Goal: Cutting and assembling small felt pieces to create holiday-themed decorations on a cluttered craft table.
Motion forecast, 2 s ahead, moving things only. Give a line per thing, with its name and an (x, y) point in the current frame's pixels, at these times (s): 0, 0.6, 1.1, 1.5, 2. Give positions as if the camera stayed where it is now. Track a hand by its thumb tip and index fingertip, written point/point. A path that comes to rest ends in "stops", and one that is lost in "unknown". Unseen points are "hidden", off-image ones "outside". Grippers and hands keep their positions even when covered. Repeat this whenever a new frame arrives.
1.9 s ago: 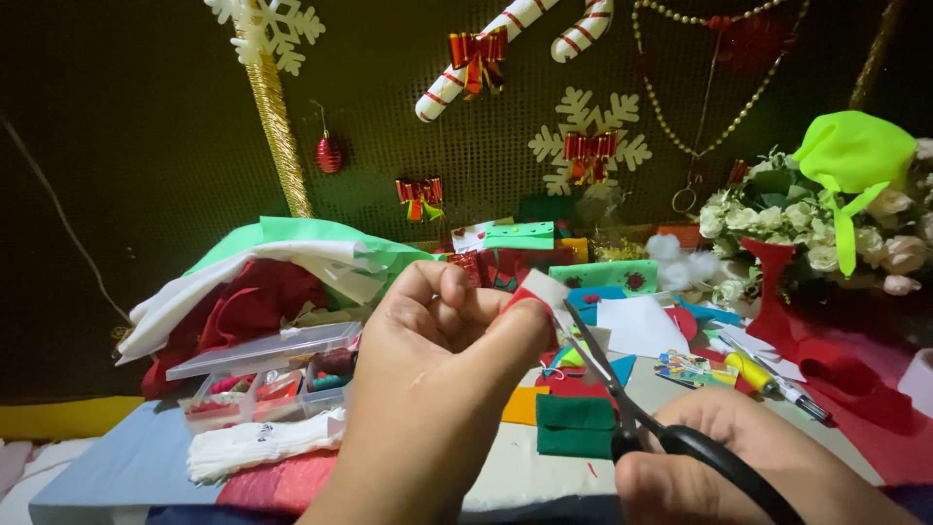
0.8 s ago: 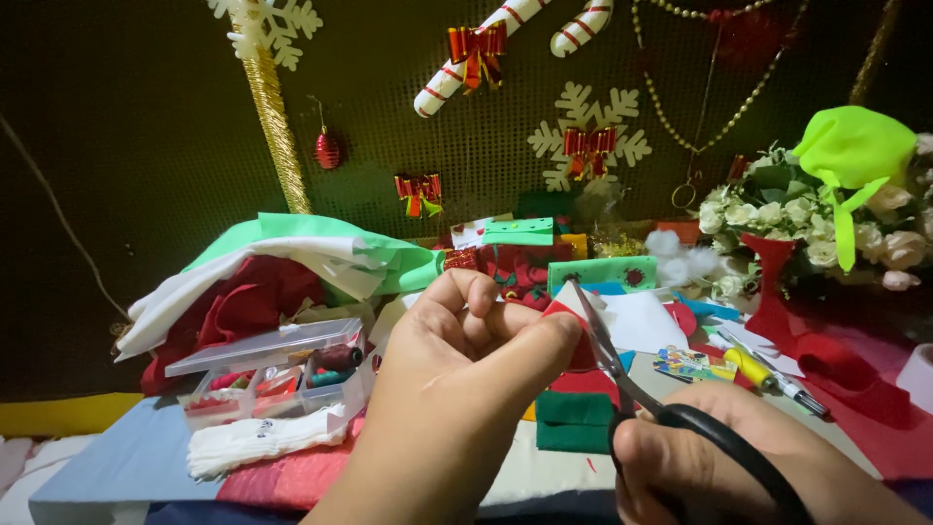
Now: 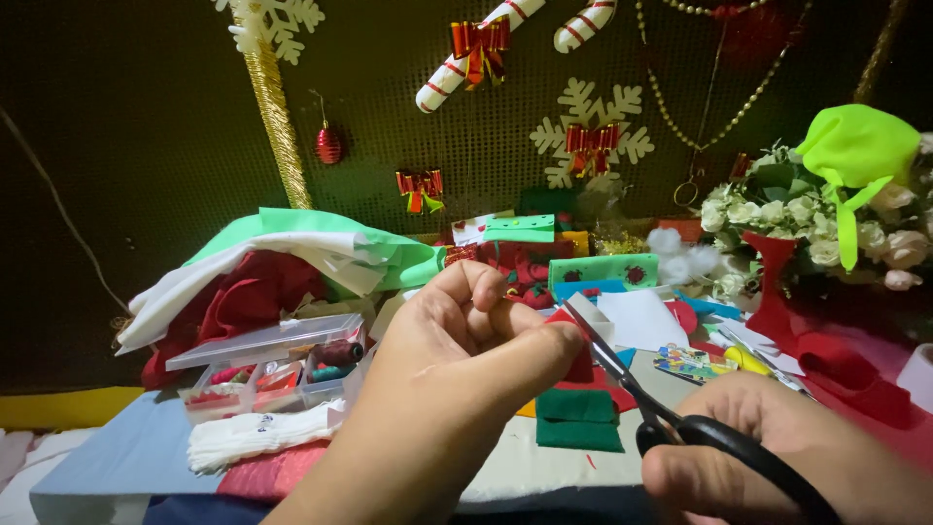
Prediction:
black-handled scissors: (653, 411) (663, 414) (671, 415) (679, 423) (661, 421)
small red felt piece with white backing: (569, 332) (571, 336) (575, 344) (574, 353) (572, 379)
left hand: (557, 331)/(482, 320) (554, 338)/(482, 319) (562, 344)/(486, 319) (563, 352)/(487, 321) (569, 397)/(560, 386)
right hand: (633, 460)/(717, 506) (638, 469)/(750, 492) (650, 473)/(763, 487) (657, 488)/(776, 481) (632, 476)/(746, 456)

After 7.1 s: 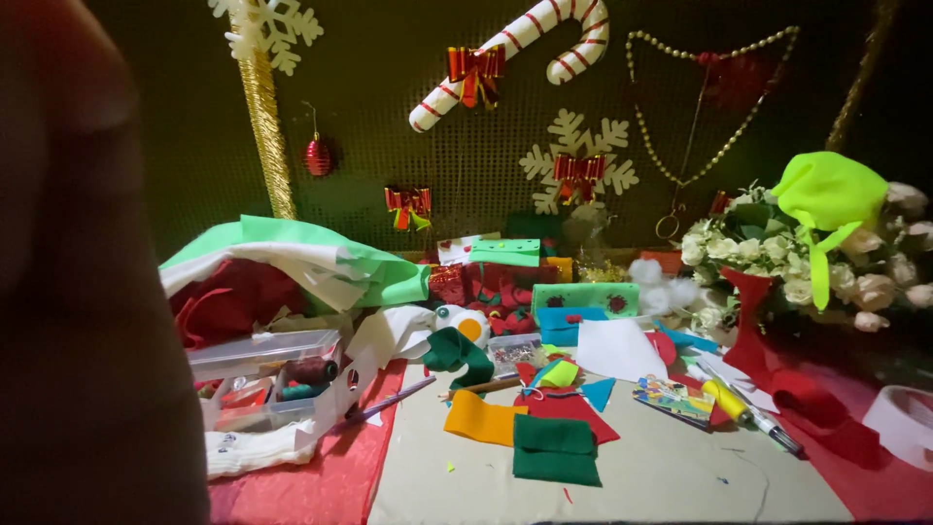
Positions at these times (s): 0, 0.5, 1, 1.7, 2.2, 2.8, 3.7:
black-handled scissors: hidden hidden hidden (623, 408) (654, 371) (625, 408) (691, 385)
small red felt piece with white backing: hidden hidden (232, 176) (548, 396) (571, 393) (570, 359) (530, 324)

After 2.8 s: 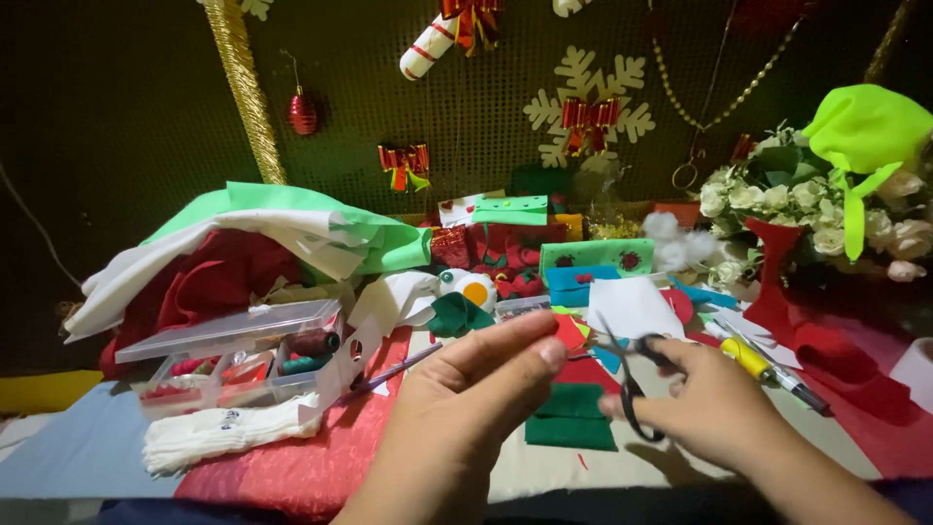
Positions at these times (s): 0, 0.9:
black-handled scissors: (628, 376) (707, 364)
small red felt piece with white backing: (566, 332) (515, 296)
left hand: (555, 352)/(558, 316) (532, 301)/(536, 297)
right hand: (603, 405)/(631, 359) (703, 344)/(773, 407)

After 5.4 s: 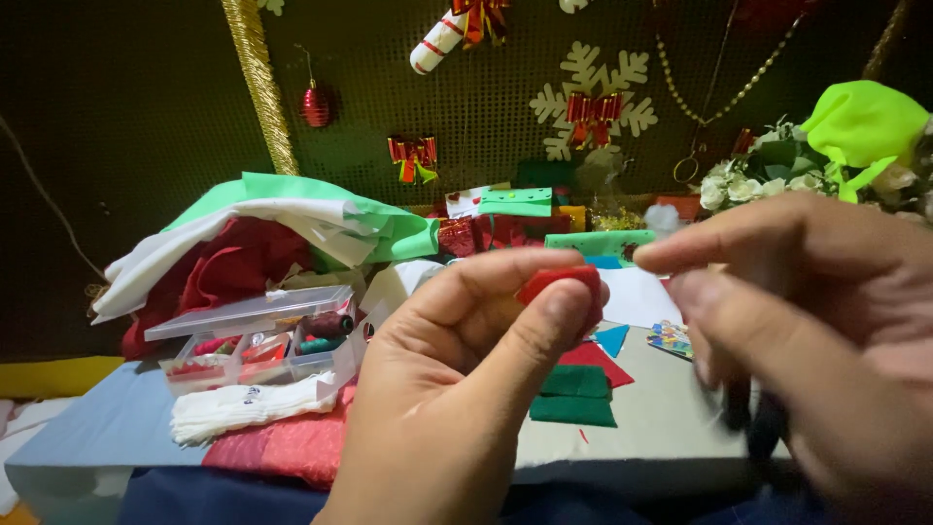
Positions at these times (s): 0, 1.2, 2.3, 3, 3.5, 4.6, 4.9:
black-handled scissors: hidden (738, 438) (735, 441) (725, 454) (722, 454) (708, 438) (710, 437)
small red felt piece with white backing: (566, 287) (600, 309) (597, 295) (581, 291) (600, 301) (582, 267) (572, 313)
left hand: (575, 295)/(577, 262) (572, 320)/(564, 283) (539, 300)/(509, 267) (551, 310)/(502, 280) (563, 316)/(511, 283) (562, 352)/(568, 247) (566, 326)/(574, 306)

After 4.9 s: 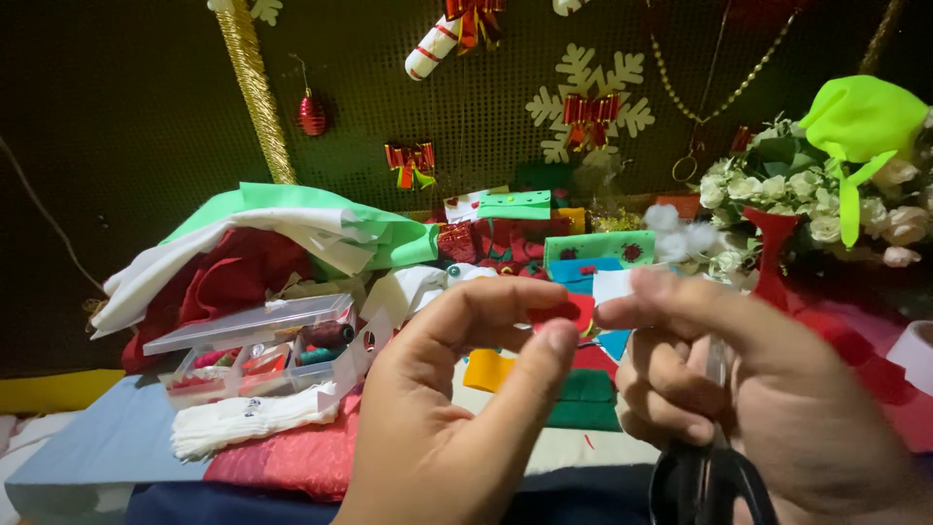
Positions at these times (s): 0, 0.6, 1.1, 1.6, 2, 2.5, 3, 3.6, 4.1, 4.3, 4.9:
black-handled scissors: (710, 437) (707, 460) (701, 460) (705, 448) (698, 475) (699, 476) (720, 440) (751, 387) (690, 468) (694, 454) (708, 388)
small red felt piece with white backing: (566, 315) (571, 315) (568, 312) (593, 351) (585, 333) (576, 317) (599, 312) (573, 329) (558, 318) (556, 330) (507, 287)
left hand: (560, 328)/(568, 308) (506, 326)/(495, 289) (533, 327)/(504, 294) (565, 320)/(576, 351) (521, 322)/(511, 271) (546, 335)/(541, 350) (544, 327)/(549, 344) (547, 338)/(545, 347) (556, 339)/(554, 349) (563, 338)/(568, 315) (508, 289)/(524, 268)
right hand: (624, 283)/(661, 353) (609, 304)/(670, 348) (609, 307)/(643, 342) (640, 274)/(634, 378) (605, 336)/(660, 388) (591, 325)/(612, 369) (600, 343)/(623, 348) (614, 355)/(620, 347) (590, 331)/(600, 372) (594, 348)/(604, 381) (612, 487)/outside

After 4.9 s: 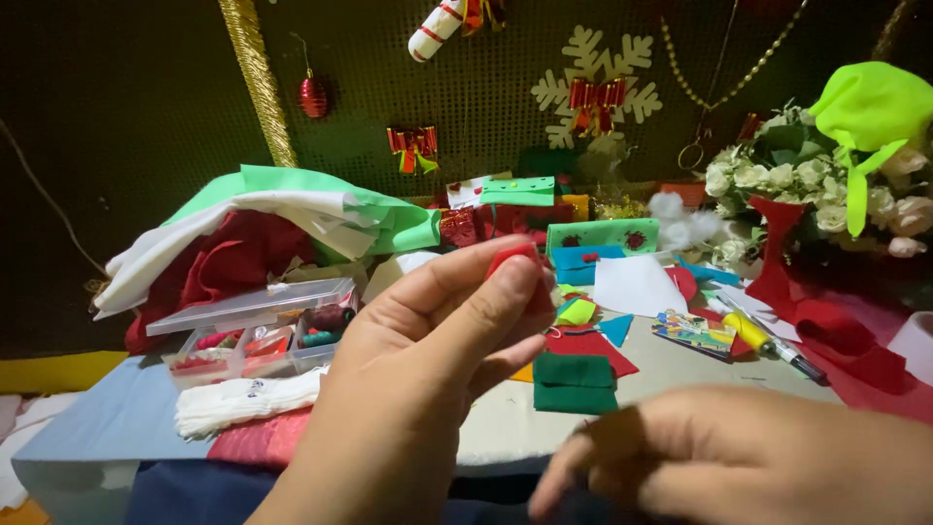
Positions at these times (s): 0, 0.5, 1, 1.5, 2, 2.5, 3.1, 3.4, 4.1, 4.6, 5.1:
black-handled scissors: (726, 374) (744, 308) (708, 312) (701, 313) (701, 316) (698, 321) (697, 326) (697, 330) (702, 334) (719, 341) (816, 409)
small red felt piece with white backing: (520, 270) (573, 284) (580, 271) (574, 274) (566, 281) (556, 286) (556, 288) (565, 290) (559, 294) (596, 297) (601, 300)
left hand: (523, 271)/(537, 251) (594, 282)/(600, 274) (607, 280)/(606, 269) (607, 280)/(611, 274) (608, 281)/(607, 271) (601, 281)/(604, 273) (602, 287)/(605, 273) (608, 289)/(610, 280) (600, 291)/(602, 284) (618, 308)/(622, 287) (615, 304)/(594, 244)
right hand: (622, 472)/(554, 514) (662, 235)/(644, 228) (660, 157)/(646, 164) (665, 233)/(655, 233) (731, 230)/(714, 232) (776, 207)/(752, 214) (810, 202)/(778, 211) (818, 208)/(784, 219) (805, 230)/(769, 244) (767, 255)/(734, 269) (740, 278)/(706, 290)

